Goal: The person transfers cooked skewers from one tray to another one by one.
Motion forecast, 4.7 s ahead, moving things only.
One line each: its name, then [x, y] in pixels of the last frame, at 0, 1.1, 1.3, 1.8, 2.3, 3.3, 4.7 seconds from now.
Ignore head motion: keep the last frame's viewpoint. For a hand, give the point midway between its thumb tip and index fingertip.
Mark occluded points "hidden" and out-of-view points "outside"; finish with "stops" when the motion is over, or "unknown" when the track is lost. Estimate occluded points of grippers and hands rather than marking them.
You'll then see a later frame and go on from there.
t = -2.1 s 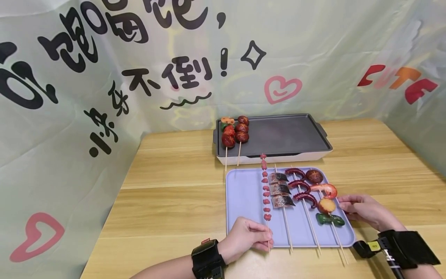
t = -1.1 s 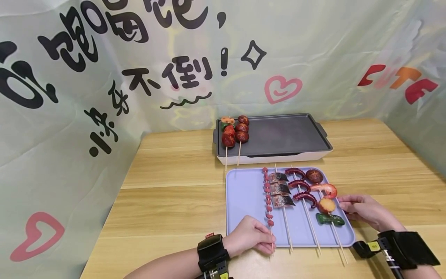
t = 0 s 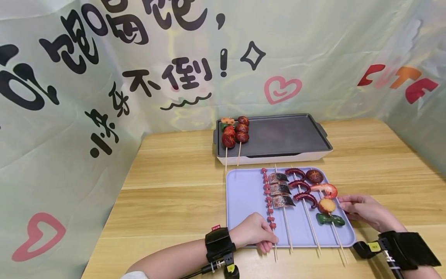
skewer of three brown mushrooms: [242, 129] [242, 129] [242, 129] [242, 129] [242, 130] [247, 132] [253, 160]
left hand: [281, 246] [246, 159] [244, 159] [243, 160] [244, 161] [254, 159] [263, 216]

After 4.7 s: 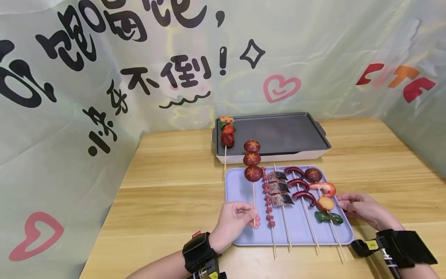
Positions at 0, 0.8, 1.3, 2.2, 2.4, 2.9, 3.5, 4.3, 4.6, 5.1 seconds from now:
skewer of three brown mushrooms: [252, 159] [254, 181] [251, 183] stops
left hand: [262, 214] [266, 238] [265, 235] [267, 238] [267, 239] [267, 241] [267, 241] [245, 169] [228, 154] [229, 160]

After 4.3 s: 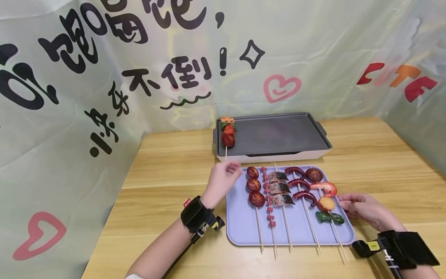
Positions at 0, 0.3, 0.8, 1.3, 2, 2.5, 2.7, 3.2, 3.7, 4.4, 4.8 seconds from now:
mixed vegetable skewer with red and green peppers: [228, 131] [228, 131] [228, 131] [228, 131] [228, 131] [228, 133] [229, 135] [236, 147] [241, 160] [241, 185] [239, 187]
left hand: [245, 170] [229, 155] [229, 160] [232, 162] [233, 162] [234, 164] [235, 168] [242, 189] [247, 211] [249, 241] [249, 242]

